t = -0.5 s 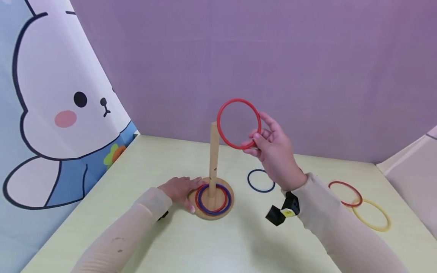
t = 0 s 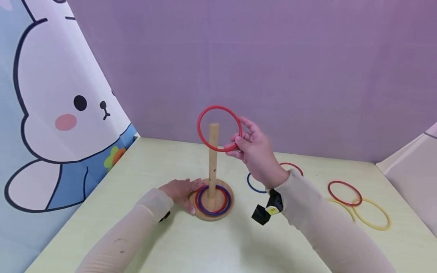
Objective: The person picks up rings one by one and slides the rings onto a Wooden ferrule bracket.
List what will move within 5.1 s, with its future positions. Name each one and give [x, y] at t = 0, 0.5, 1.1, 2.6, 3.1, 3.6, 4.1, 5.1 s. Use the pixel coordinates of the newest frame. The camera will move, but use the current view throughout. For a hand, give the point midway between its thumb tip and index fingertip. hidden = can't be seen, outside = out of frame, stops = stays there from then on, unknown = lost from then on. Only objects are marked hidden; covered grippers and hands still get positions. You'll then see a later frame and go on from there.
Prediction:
red plastic ring: [220, 129] [217, 144] [217, 159] [215, 196] stops
right hand: [235, 126] [232, 141] [230, 157] [225, 192] [227, 192] [227, 194] [229, 196] [260, 192]

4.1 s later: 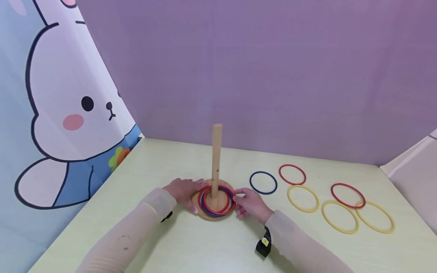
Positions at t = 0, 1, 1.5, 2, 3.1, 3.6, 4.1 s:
blue plastic ring: [264, 183] [264, 183] [262, 183] [263, 183] [263, 189] [257, 176] [245, 152]
right hand: [231, 197] [262, 193] [264, 195] [265, 195] [271, 178] [266, 164] [258, 142]

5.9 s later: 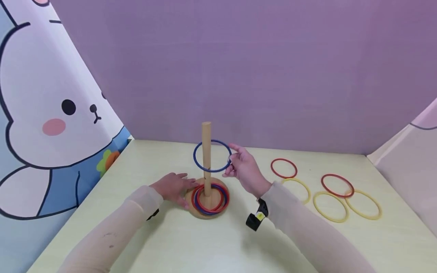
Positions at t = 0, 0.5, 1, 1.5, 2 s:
blue plastic ring: [212, 155] [216, 180] [214, 196] [211, 202] [210, 203]
right hand: [228, 151] [230, 175] [225, 189] [223, 195] [221, 199]

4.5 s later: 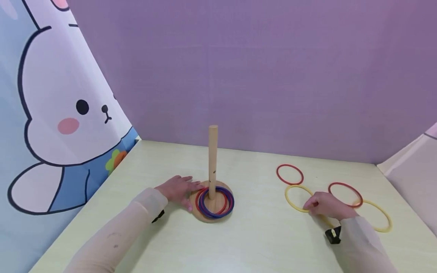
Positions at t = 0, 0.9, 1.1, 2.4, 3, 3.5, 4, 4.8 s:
yellow plastic ring: [300, 198] [296, 194] [294, 192] [274, 157] [245, 129] [234, 135] [224, 138] [221, 176]
right hand: [306, 212] [305, 206] [304, 199] [283, 159] [256, 133] [247, 138] [239, 142] [235, 177]

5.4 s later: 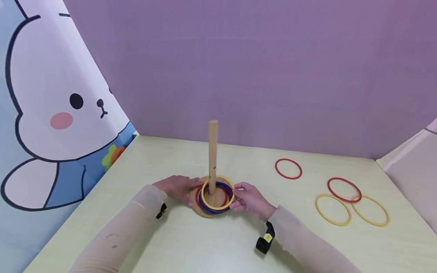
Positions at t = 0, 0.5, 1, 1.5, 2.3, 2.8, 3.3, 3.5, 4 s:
red plastic ring: [288, 168] [288, 168] [288, 168] [288, 168] [287, 171] [276, 172] [262, 175] [258, 169] [237, 140]
right hand: [231, 192] [237, 190] [274, 170] [285, 179] [286, 183] [282, 169] [273, 164] [267, 157] [249, 124]

